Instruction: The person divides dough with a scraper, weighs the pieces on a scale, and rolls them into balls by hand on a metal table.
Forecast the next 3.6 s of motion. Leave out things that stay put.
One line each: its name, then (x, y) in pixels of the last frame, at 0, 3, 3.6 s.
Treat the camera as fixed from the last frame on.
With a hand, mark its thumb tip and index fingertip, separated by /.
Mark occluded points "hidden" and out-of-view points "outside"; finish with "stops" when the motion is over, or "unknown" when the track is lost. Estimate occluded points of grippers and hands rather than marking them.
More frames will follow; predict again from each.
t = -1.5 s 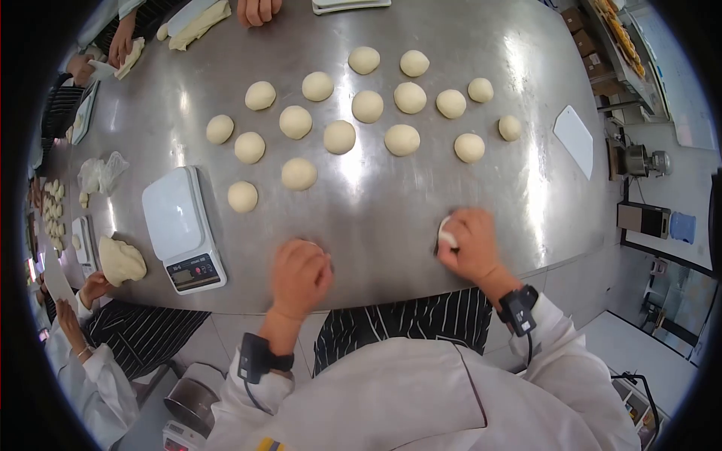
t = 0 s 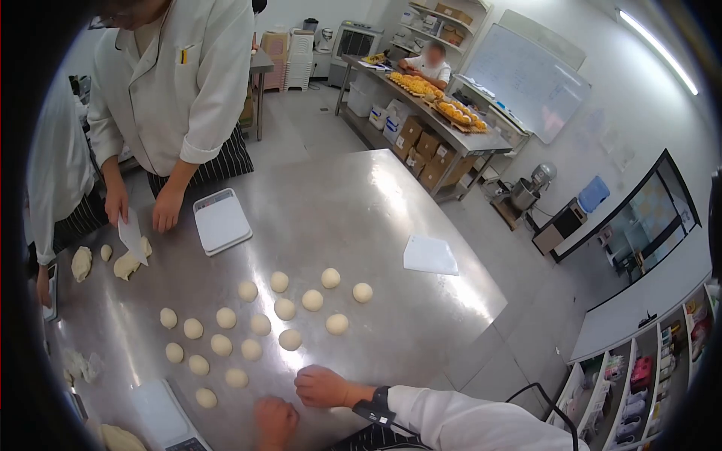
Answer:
left hand: (291, 412)/(288, 409) (306, 426)/(297, 422) (282, 422)/(279, 420)
right hand: (307, 397)/(307, 394) (312, 402)/(308, 396) (327, 388)/(328, 384)

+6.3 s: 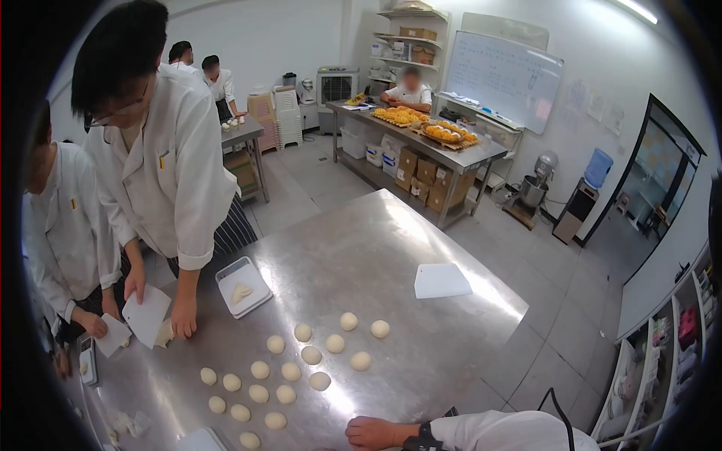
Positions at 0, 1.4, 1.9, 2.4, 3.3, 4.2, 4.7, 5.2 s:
round dough ball: hidden hidden hidden hidden (368, 420) (370, 422) (364, 344) (365, 307)
round dough ball: hidden hidden hidden hidden hidden hidden (320, 377) (322, 342)

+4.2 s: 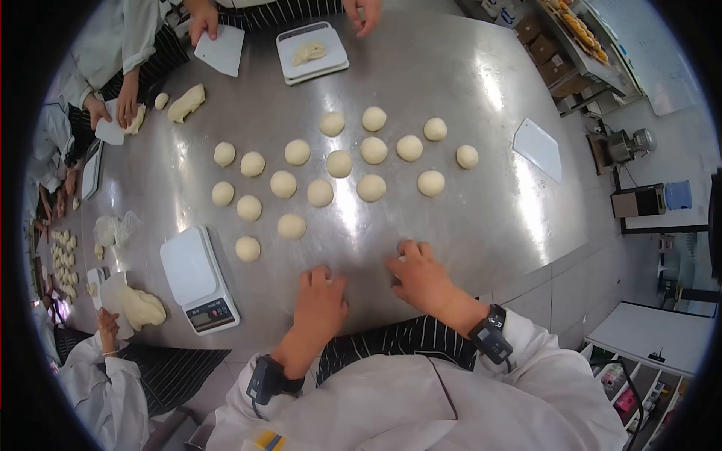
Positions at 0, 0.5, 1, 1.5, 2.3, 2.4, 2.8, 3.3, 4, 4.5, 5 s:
round dough ball: (400, 266) (451, 164) (453, 126) (456, 126) stops
round dough ball: hidden (389, 183) (399, 138) (405, 112) stops
irregular dough chunk: (187, 103) (187, 103) (187, 103) (187, 103) (187, 103) (188, 105) (195, 107) (196, 114) (194, 143) (172, 113) (202, 220)
left hand: (339, 305)/(341, 282) (389, 197)/(397, 173) (407, 125)/(413, 110) (305, 207)/(296, 191) (175, 146)/(165, 132) (180, 134)/(166, 118) (186, 118)/(180, 105) (181, 134)/(183, 130) (184, 172)/(180, 162) (129, 129)/(128, 118) (175, 259)/(157, 211)
right hand: (400, 285)/(391, 267) (447, 179)/(440, 156) (447, 136)/(447, 114) (431, 167)/(428, 139) (354, 280)/(368, 280) (352, 275)/(366, 277) (352, 273)/(365, 279) (348, 274)/(360, 281) (351, 274)/(364, 275) (160, 170)/(151, 123) (170, 251)/(177, 233)

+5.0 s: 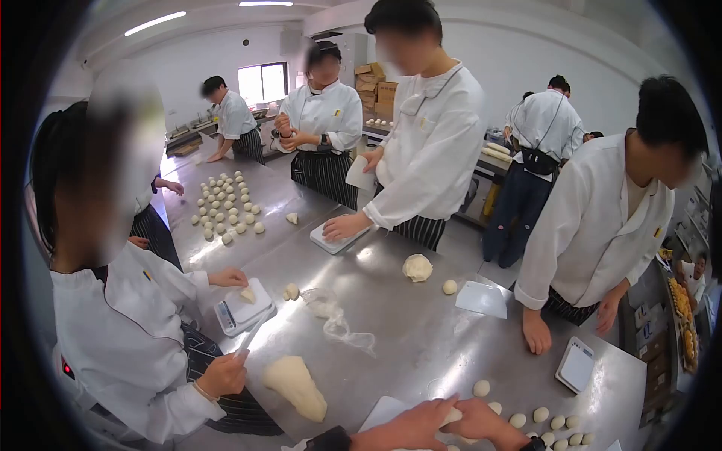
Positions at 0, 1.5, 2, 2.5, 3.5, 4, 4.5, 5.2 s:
irregular dough chunk: (451, 417) hidden (446, 368) (446, 368) (486, 386) (478, 433) (469, 433) (491, 340)
small dough piece: hidden hidden hidden hidden hidden hidden (395, 383) outside

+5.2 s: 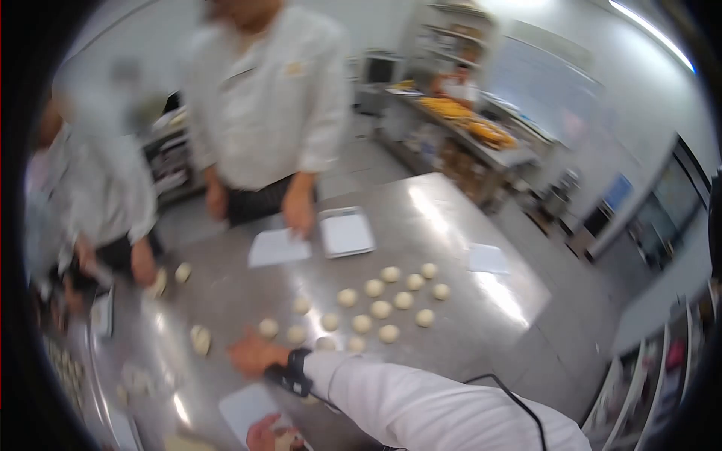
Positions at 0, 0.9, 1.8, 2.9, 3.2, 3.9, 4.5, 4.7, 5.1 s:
small dough piece: (284, 440) (351, 412) hidden hidden hidden hidden hidden hidden hidden
left hand: (273, 425)/(282, 425) (350, 412)/(353, 399) (412, 394)/(407, 384) (421, 401)/(418, 392) (410, 386)/(404, 380) (405, 393)/(404, 389) (406, 395)/(402, 388) (396, 409)/(393, 402) (418, 387)/(414, 382)
right hand: (252, 373)/(249, 363) (375, 400)/(374, 392) (438, 378)/(433, 372) (437, 390)/(438, 386) (434, 372)/(436, 365) (436, 376)/(435, 370) (432, 375)/(432, 368) (446, 365)/(446, 360) (427, 379)/(429, 374)

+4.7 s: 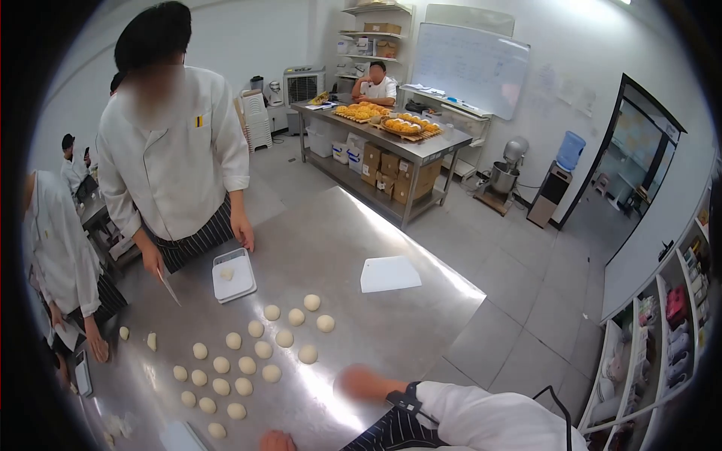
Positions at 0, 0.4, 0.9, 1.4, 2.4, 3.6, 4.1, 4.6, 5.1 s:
left hand: (292, 444)/(289, 436) (307, 424)/(302, 418) (313, 441)/(310, 436) (303, 447)/(299, 444) (301, 439)/(298, 437) (291, 435)/(289, 431) (297, 418)/(295, 416) unknown
right hand: (345, 398)/(342, 394) (325, 414)/(325, 409) (340, 422)/(342, 418) (359, 409)/(355, 405) (343, 420)/(342, 418) (334, 398)/(333, 394) (320, 409)/(321, 404) unknown

